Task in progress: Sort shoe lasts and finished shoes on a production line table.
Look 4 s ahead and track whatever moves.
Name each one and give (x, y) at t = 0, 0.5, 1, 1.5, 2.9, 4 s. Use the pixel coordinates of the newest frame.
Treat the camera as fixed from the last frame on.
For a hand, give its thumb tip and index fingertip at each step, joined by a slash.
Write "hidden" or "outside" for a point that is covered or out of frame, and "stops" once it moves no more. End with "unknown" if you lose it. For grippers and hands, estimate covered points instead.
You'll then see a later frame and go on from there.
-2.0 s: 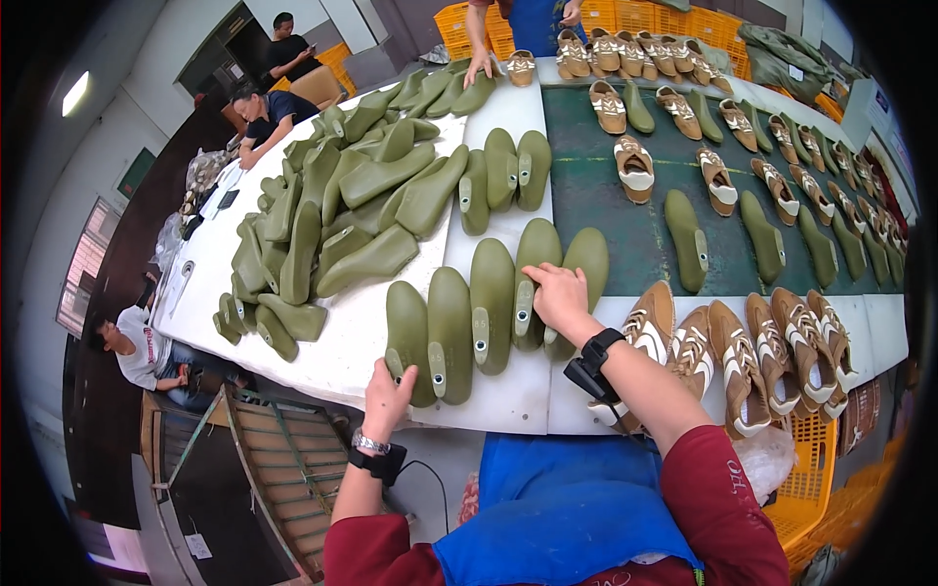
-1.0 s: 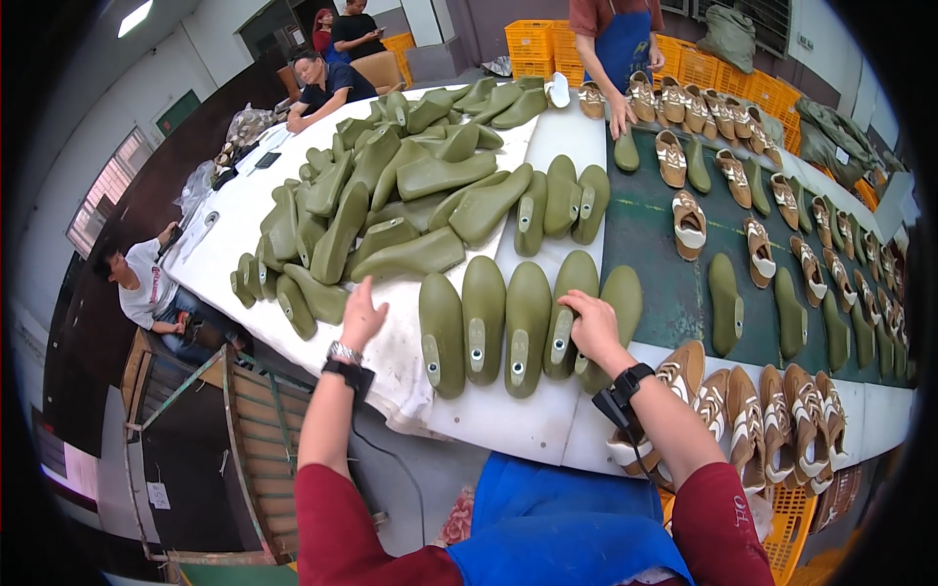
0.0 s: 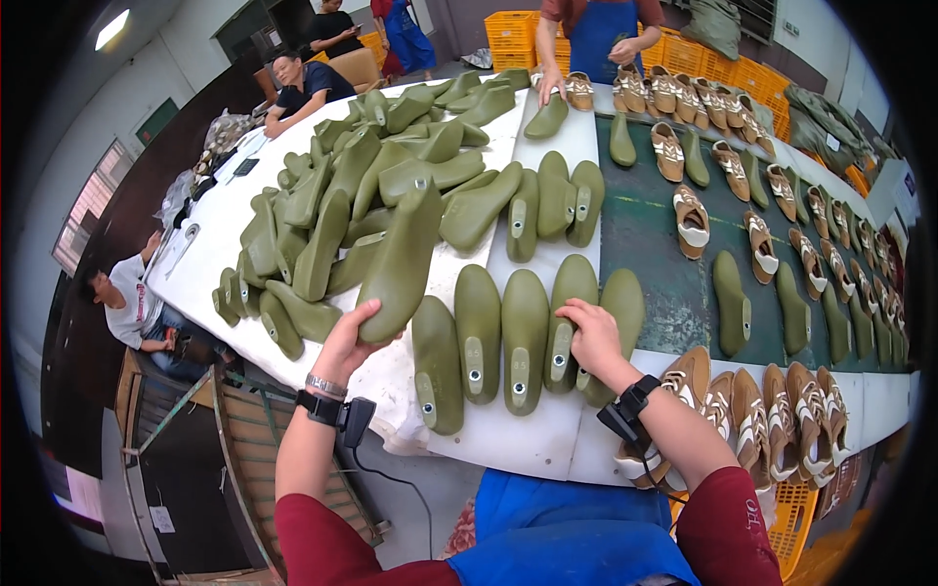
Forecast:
green shoe last: (400, 264) (481, 154) (497, 147) (497, 147) hidden hidden
green shoe last: (437, 363) (437, 363) (434, 363) (424, 328) stops
green shoe last: (305, 312) (305, 312) (305, 312) (305, 312) (303, 330) (336, 310)
left hand: (377, 298)/(392, 302) (451, 159)/(456, 166) (429, 391)/(407, 349) (448, 364)/(419, 331) (312, 337)/(308, 336) (394, 174)/(395, 172)
right hand: (578, 328)/(561, 316) (570, 337)/(555, 323) (576, 326)/(557, 311) (581, 327)/(557, 315) (617, 329)/(645, 285) (611, 333)/(642, 295)

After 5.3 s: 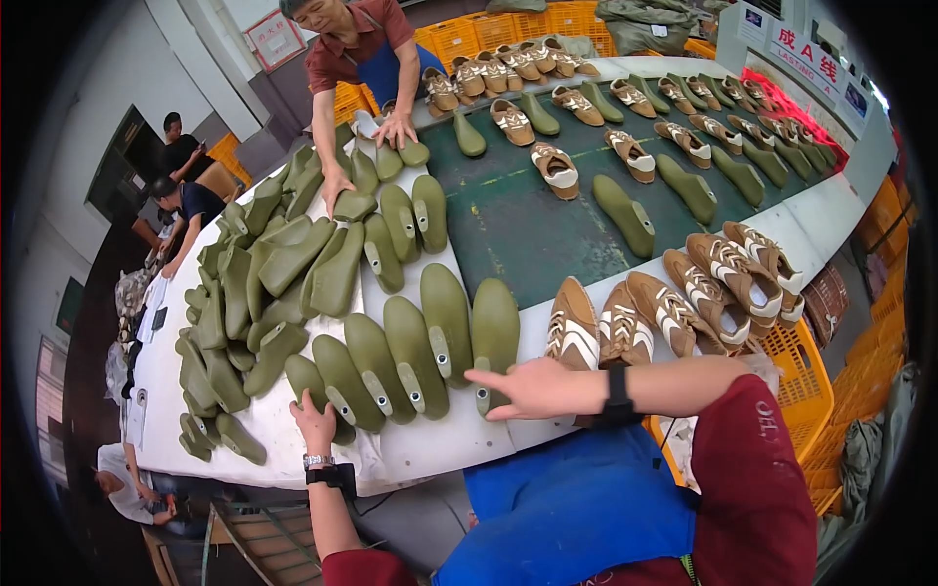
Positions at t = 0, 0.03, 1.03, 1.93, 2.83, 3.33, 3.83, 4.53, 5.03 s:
green shoe last: (494, 337) (494, 336) (530, 226) (539, 214) stops
green shoe last: (429, 212) (429, 212) (429, 212) (469, 213) (482, 260) (482, 260) (482, 260) (485, 256) (476, 267)
brown and white sneaker: (572, 330) (572, 330) (572, 330) (572, 330) (566, 333) (526, 240) (492, 196) (505, 177) (505, 177)
left hand: (331, 404)/(305, 388) (328, 404)/(303, 389) (328, 406)/(315, 397) (331, 412)/(318, 402) (319, 400)/(310, 393) (323, 403)/(313, 395) (326, 416)/(316, 405) (327, 402)/(317, 394) unknown
right hand: (495, 412)/(480, 367) (488, 417)/(470, 375) (556, 256)/(543, 247) (489, 232)/(485, 207) (557, 428)/(545, 401) (573, 268)/(570, 237) (502, 203)/(497, 201) (486, 278)/(489, 253) (479, 288)/(480, 261)

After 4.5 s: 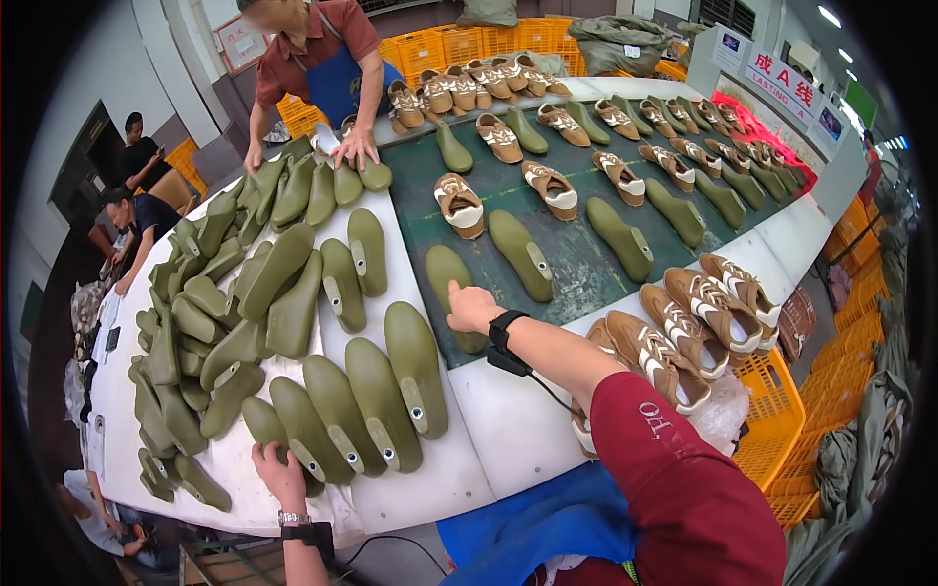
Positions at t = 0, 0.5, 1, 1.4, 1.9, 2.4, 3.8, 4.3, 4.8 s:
green shoe last: (273, 434) (272, 434) (272, 434) (277, 431) (274, 436) (287, 455) stops
green shoe last: (454, 293) (444, 303) (443, 298) (452, 300) (474, 290) stops
brown and white sneaker: (598, 352) (598, 352) (598, 352) (598, 352) (597, 381) (562, 399) (529, 403) (527, 404) (527, 388)
brown and white sneaker: (655, 359) (655, 359) (655, 359) (655, 359) (655, 359) (655, 359) (608, 392) (599, 386) (599, 386)
right hand: (456, 317)/(459, 289) (449, 329)/(449, 298) (441, 322)/(445, 295) (463, 330)/(452, 296) (596, 454)/(580, 427) (559, 464)/(557, 447) (627, 418)/(621, 391) (786, 273)/(785, 271) (744, 311)/(740, 307)

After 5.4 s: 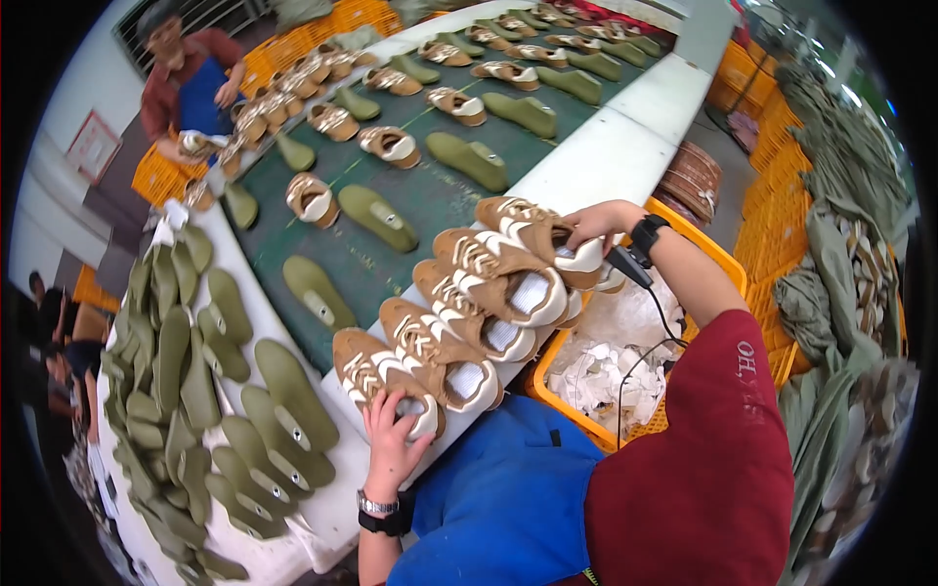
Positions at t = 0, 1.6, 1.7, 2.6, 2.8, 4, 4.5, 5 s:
brown and white sneaker: (384, 381) (361, 413) (355, 408) (363, 411) (363, 409) (359, 411) (259, 316) (264, 274)
brown and white sneaker: (501, 272) (471, 299) stops
left hand: (430, 439)/(418, 418) (275, 454)/(272, 450) (273, 457)/(261, 453) (281, 447)/(272, 452) (280, 445)/(272, 451) (280, 447)/(272, 452) (280, 446)/(271, 451) (289, 457)/(277, 458)
right hand: (568, 251)/(558, 237) (426, 384)/(417, 390) (422, 399)/(421, 399) (420, 461)/(432, 441) (420, 460)/(433, 440) (422, 461)/(428, 441) (296, 319)/(296, 299) (305, 290)/(287, 279)

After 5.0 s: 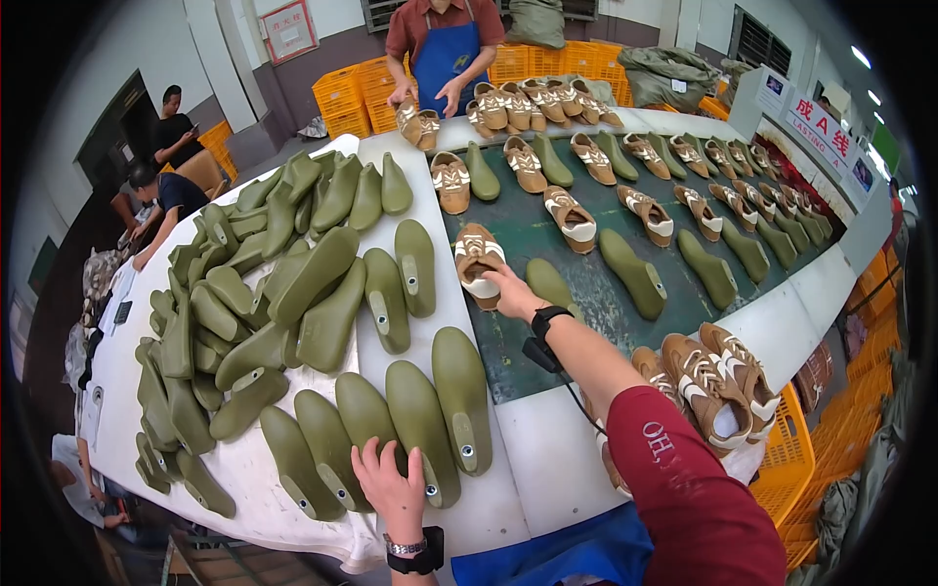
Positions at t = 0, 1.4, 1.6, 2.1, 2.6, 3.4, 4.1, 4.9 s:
green shoe last: (366, 422) (362, 425) (378, 427) (404, 437) stops
green shoe last: (421, 431) (414, 437) (431, 436) (461, 449) stops
green shoe last: (462, 398) (452, 389) (469, 394) (506, 407) stops
brown and white sneaker: (479, 264) (512, 285) stops
nested pair of brown and white sneakers: hidden (498, 186) (498, 186) (498, 186) (311, 351) (284, 366) (614, 431) (648, 434)
left hand: (411, 455)/(392, 449) (381, 444)/(350, 426) (399, 452)/(366, 433) (442, 466)/(408, 450) (459, 472)/(433, 461) (467, 474)/(440, 464) (454, 473)/(431, 460) (529, 487)/(536, 457)
right hand: (498, 300)/(484, 280) (399, 444)/(395, 410) (413, 454)/(414, 422) (458, 361)/(452, 326) (378, 253)/(408, 239) (315, 337)/(328, 283) (638, 360)/(617, 334) (680, 418)/(675, 389)

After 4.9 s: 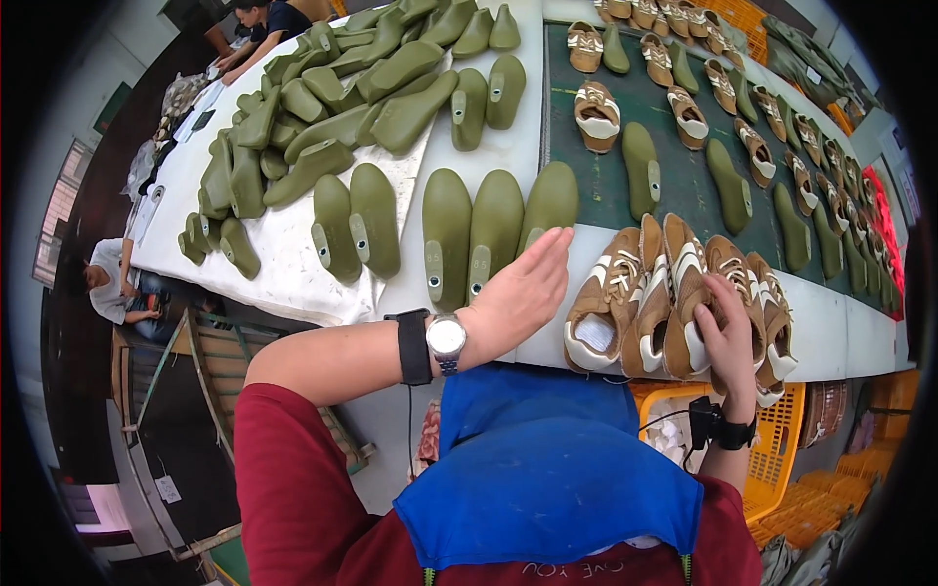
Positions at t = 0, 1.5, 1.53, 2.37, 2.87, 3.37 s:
left hand: (538, 291)/(557, 262) (489, 244)/(473, 230) (489, 245)/(473, 230) (501, 262)/(488, 235) (501, 258)/(484, 237) unknown
right hand: (703, 312)/(709, 281) (510, 282)/(521, 261) (510, 282)/(521, 263) (516, 282)/(526, 270) unknown

